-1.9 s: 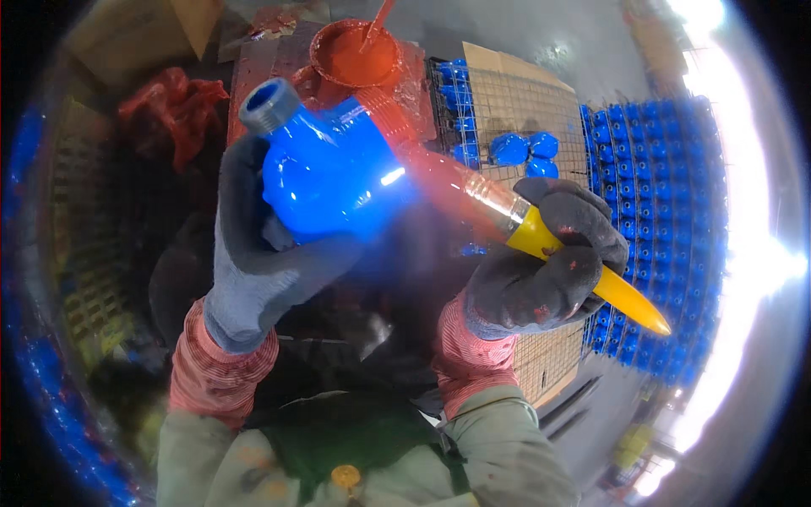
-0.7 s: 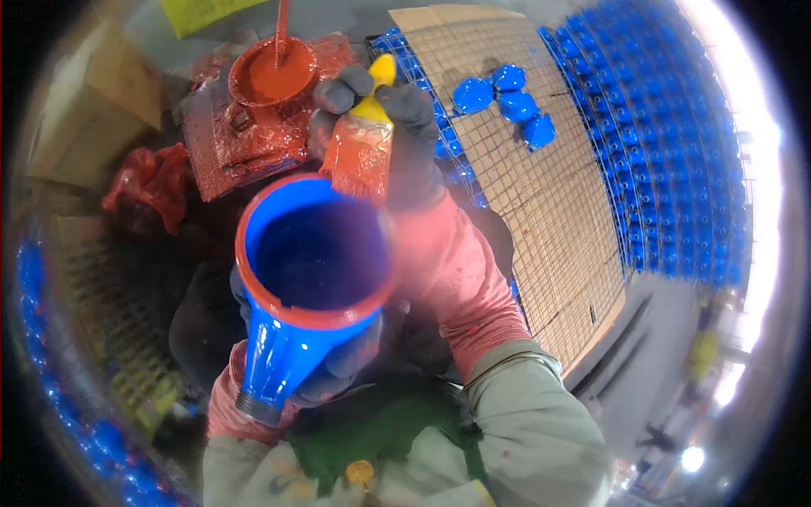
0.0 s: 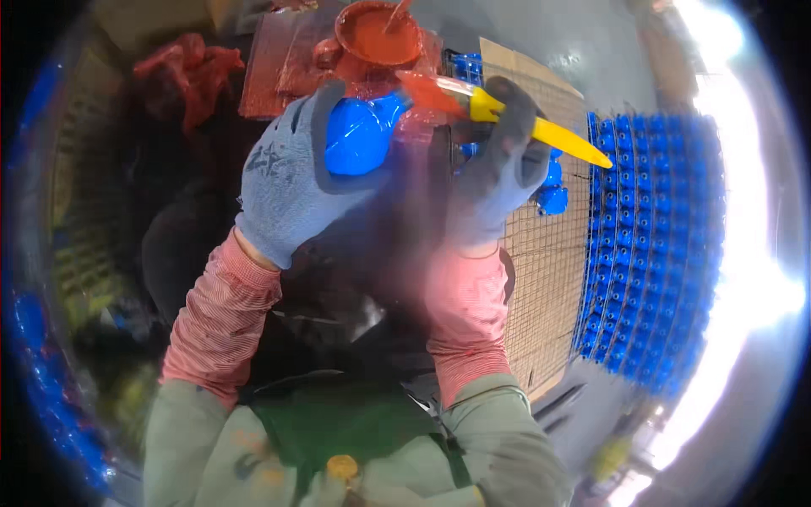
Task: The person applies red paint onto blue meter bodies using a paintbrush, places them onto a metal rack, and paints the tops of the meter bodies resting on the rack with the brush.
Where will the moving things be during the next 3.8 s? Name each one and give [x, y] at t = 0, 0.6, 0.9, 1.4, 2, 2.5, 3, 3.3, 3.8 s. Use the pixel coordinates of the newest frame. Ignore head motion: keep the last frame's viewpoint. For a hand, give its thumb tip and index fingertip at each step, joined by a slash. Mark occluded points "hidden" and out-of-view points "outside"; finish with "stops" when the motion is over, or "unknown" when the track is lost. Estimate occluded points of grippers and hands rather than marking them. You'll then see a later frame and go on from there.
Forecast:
yellow-handled paintbrush: [492, 110] [474, 102] [443, 94] [465, 104] [488, 109] [382, 85] [480, 130] [471, 221] [474, 362]
blue meter body: [361, 134] [357, 155] [357, 139] [366, 147] [359, 169] [361, 193] [335, 125] [327, 110] [322, 331]
left hand: [369, 170]/[338, 85] [307, 107]/[356, 100] [286, 94]/[383, 107] [374, 172]/[350, 122] [331, 133]/[355, 111] [367, 140]/[459, 170] [342, 140]/[374, 67] [290, 90]/[342, 72] [329, 338]/[319, 346]
right hand: [517, 106]/[491, 88] [496, 105]/[471, 88] [452, 95]/[427, 81] [483, 93]/[467, 82] [512, 111]/[496, 99] [430, 117]/[391, 98] [445, 120]/[440, 109] [486, 221]/[460, 203] [502, 382]/[496, 341]

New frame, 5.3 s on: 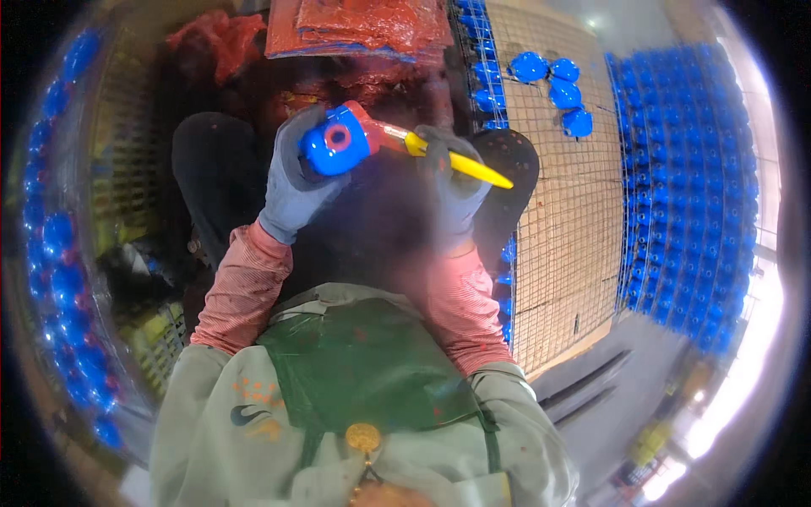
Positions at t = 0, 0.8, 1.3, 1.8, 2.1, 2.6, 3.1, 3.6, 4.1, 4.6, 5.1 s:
yellow-handled paintbrush: [422, 147] [474, 143] [577, 219] [564, 164] [561, 162] [572, 209] [645, 161] outside outside outside outside
blue meter body: [337, 142] [79, 116] [60, 164] [50, 199] stops
blue meter body: [577, 123] [577, 123] [577, 123] [577, 123] [572, 133] [566, 237] [422, 14] [185, 5] outside outside outside
left hand: [346, 174]/[320, 117] [79, 120]/[63, 108] [57, 146]/[47, 140] [225, 212]/[211, 178] [229, 209]/[216, 175] [307, 169]/[305, 157] outside [144, 36]/outside [147, 28]/outside [319, 33]/outside [355, 71]/outside
right hand: [426, 144]/[428, 134] [498, 162]/[485, 129] [580, 209]/[583, 193] [552, 144]/[563, 153] [553, 147]/[562, 153] [554, 209]/[566, 204] [577, 189]/[615, 127] outside outside outside outside

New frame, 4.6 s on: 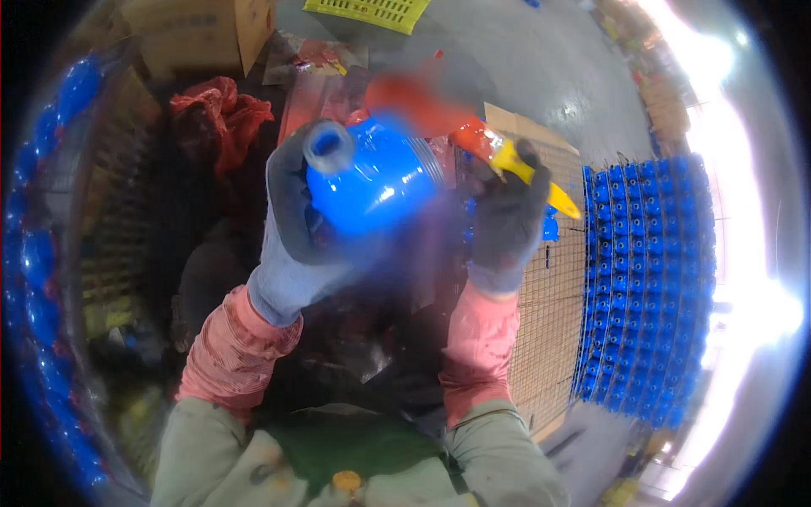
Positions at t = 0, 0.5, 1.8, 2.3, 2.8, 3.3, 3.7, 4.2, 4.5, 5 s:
yellow-handled paintbrush: [509, 160] [537, 265] [489, 197] [464, 191] [502, 178] [488, 189] [438, 168] [494, 173] [470, 187] [485, 179]
blue meter body: [370, 175] [467, 213] [414, 207] [497, 297] [425, 208] [423, 213] [398, 202] [407, 214] [419, 219] [413, 237]
left hand: [374, 230]/[317, 128] [398, 268]/[409, 195] [319, 176]/[423, 192] [388, 237]/[456, 283] [405, 216]/[379, 170] [406, 228]/[385, 173] [345, 170]/[416, 182] [403, 212]/[389, 179] [405, 239]/[389, 182] [352, 191]/[395, 196]
right hand: [547, 178]/[523, 149] [575, 279]/[553, 238] [534, 197]/[513, 176] [509, 191]/[500, 172] [528, 180]/[509, 160] [500, 186]/[496, 175] [465, 169]/[439, 155] [525, 181]/[498, 160] [470, 178]/[470, 171] [503, 186]/[474, 170]

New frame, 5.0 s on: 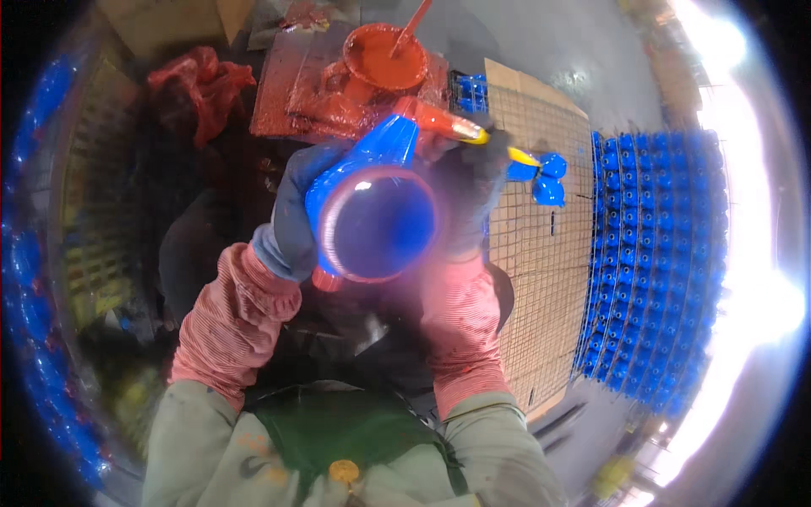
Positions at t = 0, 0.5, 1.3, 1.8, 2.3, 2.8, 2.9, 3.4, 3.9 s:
yellow-handled paintbrush: [479, 136] [393, 115] [472, 306] [539, 311] [518, 356] [504, 361] stops
blue meter body: [370, 203] [384, 215] [337, 338] [65, 214] hidden hidden hidden hidden hidden
left hand: [320, 152]/[373, 155] [343, 173]/[406, 175] [352, 337]/[345, 363] [75, 235]/[46, 193] unknown
right hand: [497, 142]/[463, 124] [433, 141]/[409, 129] [518, 375]/[518, 346] [543, 342]/[559, 322] [527, 358]/[537, 353] [487, 360]/[506, 347] [452, 365]/[456, 341] [376, 320]/[380, 304] [464, 489]/[470, 488]

